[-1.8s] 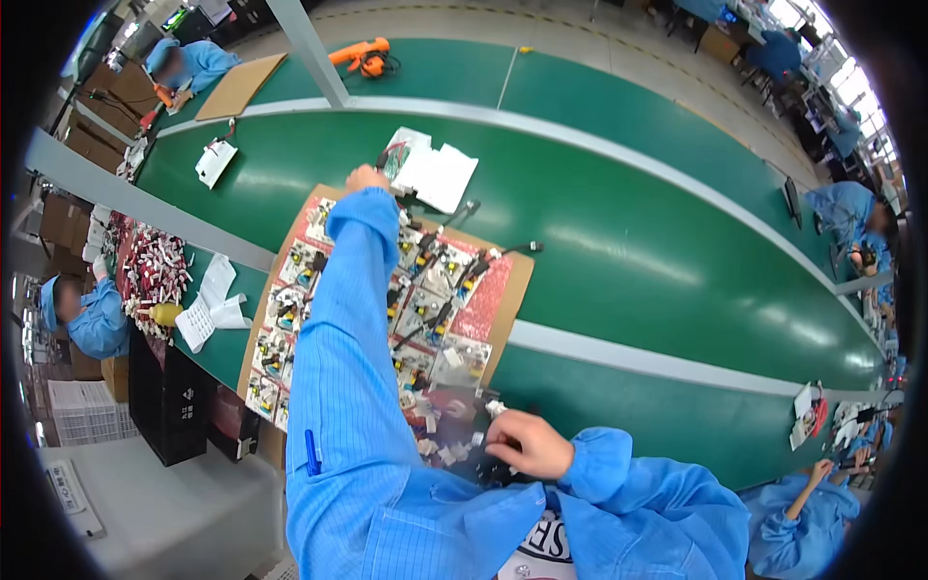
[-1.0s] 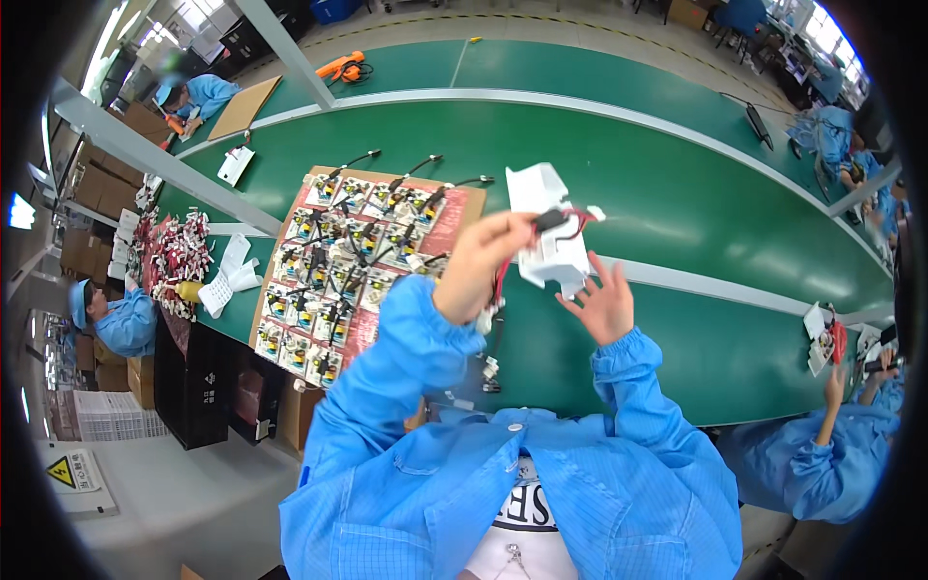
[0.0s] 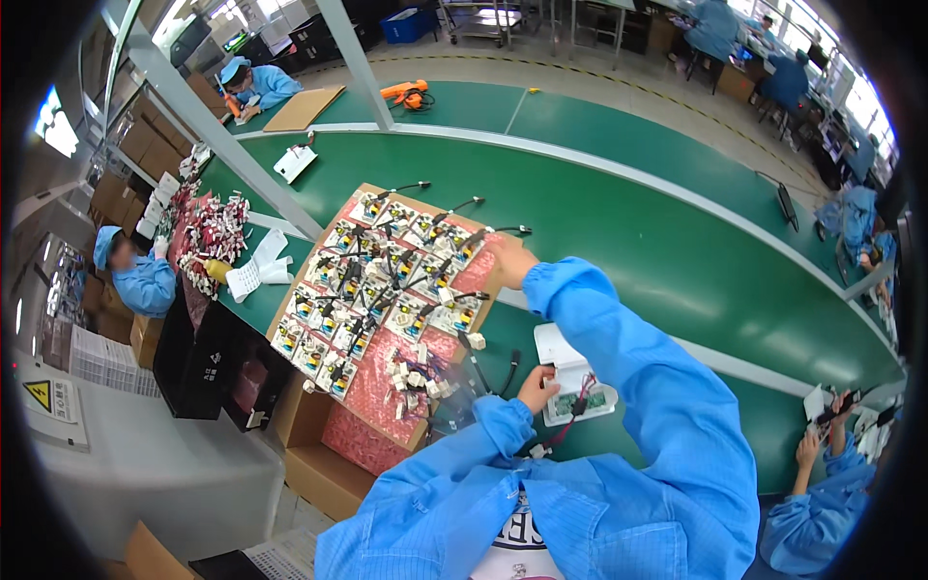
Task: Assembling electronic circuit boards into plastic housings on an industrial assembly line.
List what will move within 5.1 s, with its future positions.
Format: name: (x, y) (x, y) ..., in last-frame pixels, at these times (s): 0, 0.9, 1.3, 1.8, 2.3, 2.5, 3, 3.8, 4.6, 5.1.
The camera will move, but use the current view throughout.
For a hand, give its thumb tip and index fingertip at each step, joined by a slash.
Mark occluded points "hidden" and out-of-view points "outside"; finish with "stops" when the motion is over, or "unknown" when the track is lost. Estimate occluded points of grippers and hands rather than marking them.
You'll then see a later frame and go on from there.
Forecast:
circuit board with black cable: (451, 241) (508, 237) (542, 357) (545, 407) (557, 406) (564, 404) (564, 410) (569, 413) (571, 397) (580, 404)
left hand: (558, 387)/(554, 372) (429, 259)/(420, 254) (513, 322)/(561, 312) (495, 364)/(541, 359) (543, 358)/(575, 379) (551, 363)/(578, 378) (554, 371)/(574, 387) (566, 386)/(574, 389) (539, 368)/(538, 368) (552, 374)/(551, 371)
right hand: (501, 270)/(487, 245) (521, 234)/(523, 227) (564, 361)/(553, 349) (571, 431)/(574, 419) (601, 380)/(590, 389) (591, 393)/(586, 403) (585, 402)/(582, 409) (581, 402)/(578, 405) (606, 425)/(607, 406) (599, 436)/(603, 408)

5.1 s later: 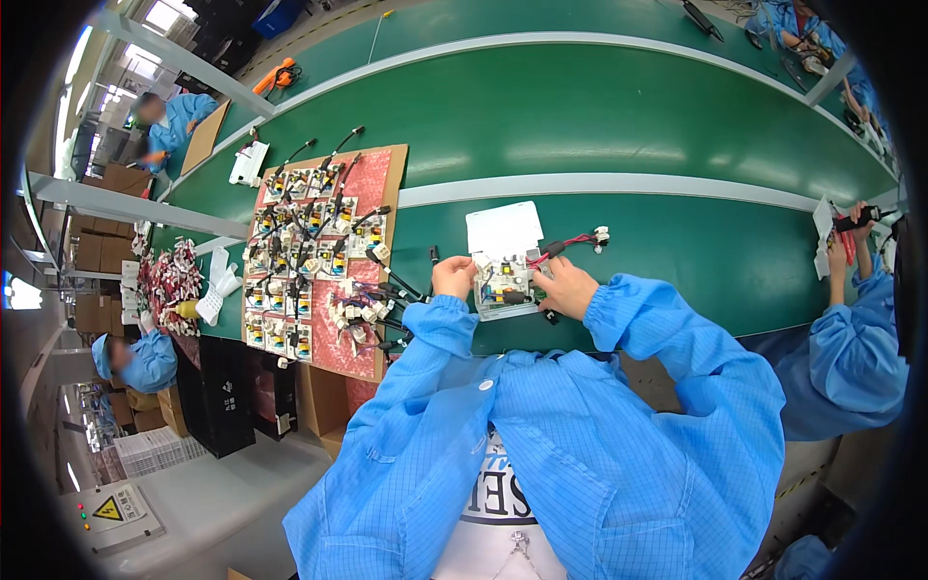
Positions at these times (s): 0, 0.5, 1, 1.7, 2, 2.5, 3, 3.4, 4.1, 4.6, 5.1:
circuit board with black cable: (503, 283) (518, 283) (525, 282) (526, 285) (525, 285) (522, 289) (520, 288) (526, 290) (526, 291) (511, 296) (506, 294)
left hand: (474, 264)/(473, 262) (482, 276)/(485, 271) (489, 294)/(496, 276) (494, 304)/(517, 277) (490, 305)/(518, 277) (512, 272)/(498, 278) (511, 274)/(502, 269) (515, 274)/(503, 268) (479, 279)/(483, 266) (500, 280)/(487, 276) (498, 294)/(498, 278)
right hand: (547, 311)/(536, 278) (546, 315)/(547, 287) (545, 316)/(549, 292) (547, 316)/(552, 292) (549, 318)/(550, 287) (551, 318)/(548, 288) (547, 318)/(548, 290) (545, 321)/(546, 287) (543, 320)/(549, 287) (527, 321)/(520, 292) (523, 320)/(511, 295)

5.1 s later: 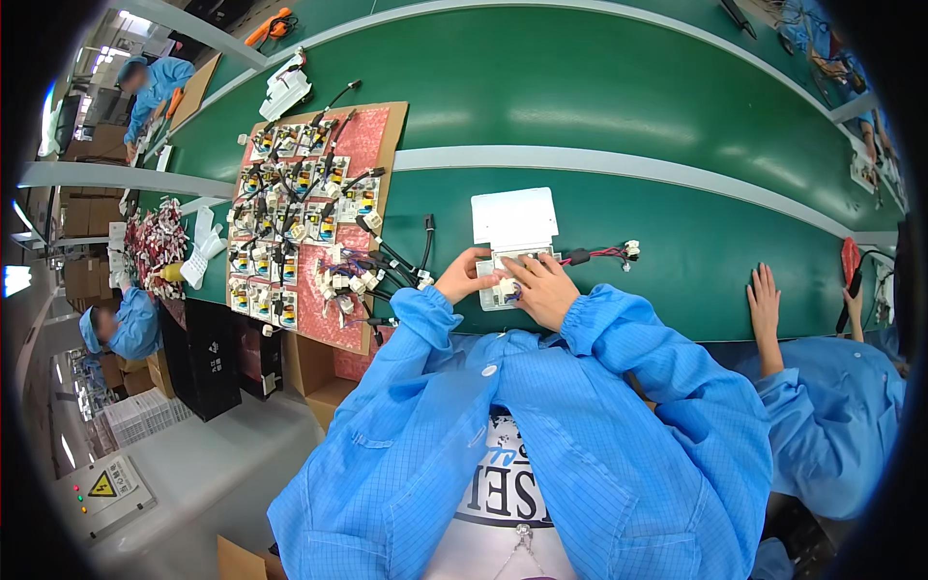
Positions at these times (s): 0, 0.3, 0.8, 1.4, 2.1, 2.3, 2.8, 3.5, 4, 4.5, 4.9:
white plastic housing with hinged lid and red wires: (515, 241) (515, 240) (517, 242) (520, 245) (532, 240) (534, 241) (593, 234) (772, 219) stops
circuit board with black cable: (508, 284) (504, 281) (509, 278) (525, 277) (541, 295) (545, 295) (611, 259) (775, 229) stops
white plastic housing with hinged lid and red wires: (286, 90) (286, 90) (286, 90) (286, 90) (286, 90) (286, 90) (286, 90) (286, 90) (310, 59) outside (487, 180)
left hand: (495, 274)/(496, 256) (492, 274)/(491, 263) (496, 276)/(492, 260) (498, 266)/(486, 258) (522, 267)/(508, 260) (526, 270)/(512, 257) (534, 271)/(530, 244) (438, 160)/(439, 151) (325, 92)/(323, 91) (405, 41)/(404, 37) (523, 240)/(527, 231)
right hand: (519, 303)/(508, 276) (516, 306)/(501, 288) (518, 317)/(501, 286) (566, 300)/(578, 296) (571, 283)/(574, 270) (576, 283)/(581, 276) (652, 260)/(656, 247) (532, 234)/(528, 204) (505, 251)/(497, 221) (507, 248)/(504, 217) (528, 302)/(517, 295)

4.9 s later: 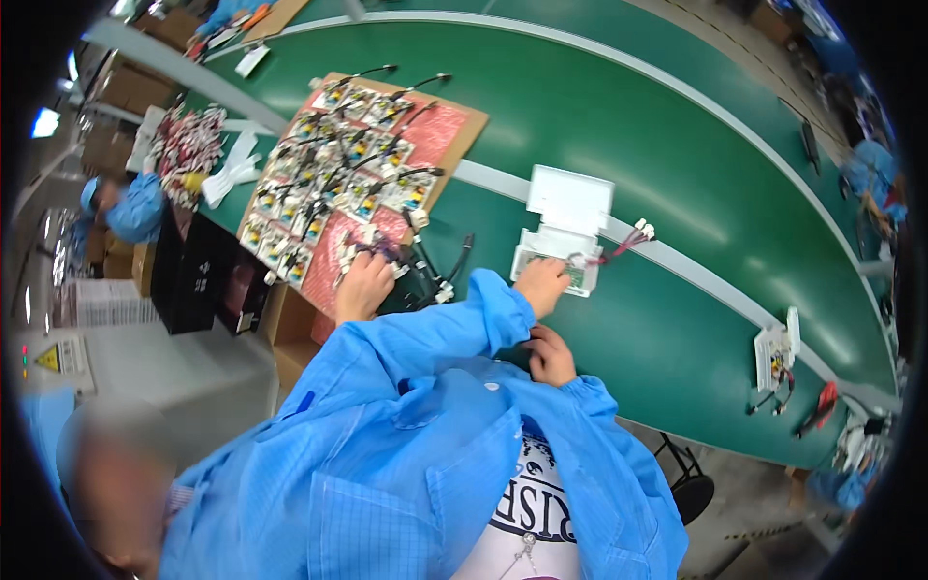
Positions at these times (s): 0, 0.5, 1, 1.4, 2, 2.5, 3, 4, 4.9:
white plastic housing with hinged lid and red wires: (563, 232) (564, 243) (576, 238) (576, 238) (576, 238) (576, 238) (576, 238) (576, 238) (599, 293)
circuit board with black cable: hidden hidden hidden (393, 147) (395, 146) (418, 171) (459, 218) (564, 241) (531, 302)
left hand: (558, 290)/(565, 283) (523, 252)/(521, 243) (442, 167)/(441, 163) (398, 157)/(392, 150) (385, 164)/(404, 138) (428, 229)/(416, 203) (431, 214)/(447, 213) (525, 203)/(568, 194) (530, 254)/(563, 283)
right hand: (539, 348)/(532, 339) (497, 312)/(492, 309) (518, 323)/(511, 320) (542, 329)/(534, 326) (537, 331)/(529, 331) (537, 329)/(531, 329) (578, 259)/(563, 258) (570, 261)/(562, 239) (588, 305)/(586, 316)

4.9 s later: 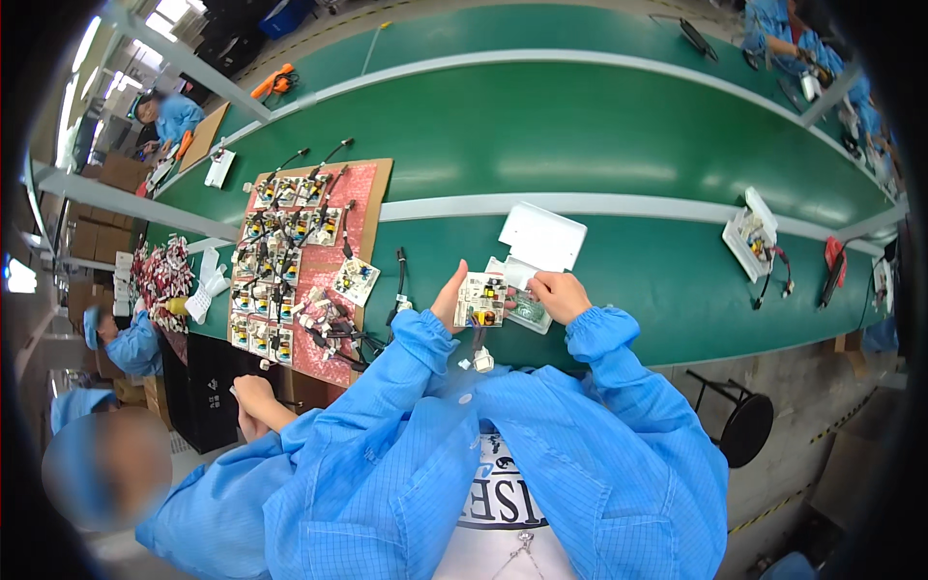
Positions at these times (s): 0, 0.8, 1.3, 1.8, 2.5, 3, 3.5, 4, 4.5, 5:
white plastic housing with hinged lid and red wires: (534, 264) (546, 292) (547, 291) (547, 292) (546, 291) (547, 292) (547, 291) (550, 287) (549, 287) (527, 273)
circuit board with black cable: (480, 300) (483, 312) (486, 312) (487, 315) (484, 315) (486, 312) (487, 312) (496, 307) (500, 293) (523, 290)
left hand: (460, 259)/(503, 271) (459, 267)/(505, 289) (462, 267)/(507, 289) (465, 269)/(508, 289) (461, 273)/(503, 292) (467, 269)/(505, 288) (470, 271)/(505, 290) (476, 293)/(484, 288) (483, 275)/(482, 275) (499, 267)/(496, 270)
right hand: (532, 280)/(538, 292) (517, 310)/(523, 313) (519, 307)/(522, 314) (519, 312)/(524, 317) (515, 313)/(524, 317) (518, 309)/(523, 315) (512, 308)/(517, 311) (540, 313)/(545, 306) (534, 355)/(536, 312) (557, 334)/(550, 301)

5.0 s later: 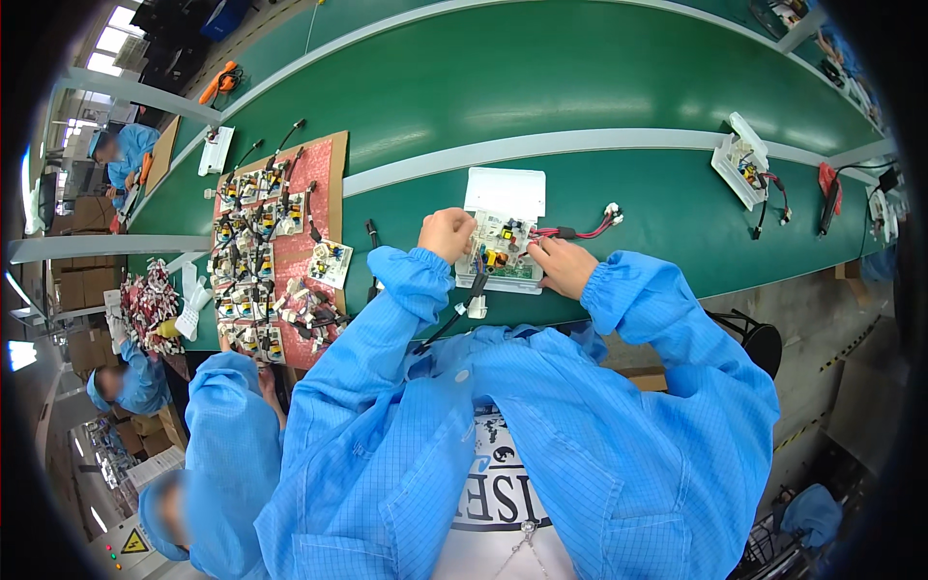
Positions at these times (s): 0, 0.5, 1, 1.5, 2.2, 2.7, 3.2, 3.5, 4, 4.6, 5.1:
white plastic housing with hinged lid and red wires: (503, 225) (511, 234) (513, 240) (511, 239) (511, 241) (514, 240) (509, 242) (509, 240) (517, 241) stops
circuit board with black cable: (502, 244) (507, 269) (508, 275) (507, 272) (508, 274) (512, 273) (511, 277) (508, 273) (515, 277) stops
left hand: (472, 223)/(470, 227) (479, 253)/(479, 252) (485, 251)/(476, 253) (492, 256)/(459, 230) (499, 252)/(477, 244) (475, 287)/(488, 275) (483, 294)/(492, 283) (467, 256)/(456, 234) (504, 257)/(483, 248) stops
right hand: (545, 284)/(532, 250) (542, 300)/(533, 271) (545, 309)/(537, 286) (544, 306)/(538, 288) (544, 306)/(537, 286) (545, 305)/(538, 286) (544, 301)/(535, 283) (545, 301)/(530, 271) (545, 303)/(537, 275) (548, 289)/(546, 277) (541, 303)/(540, 273)

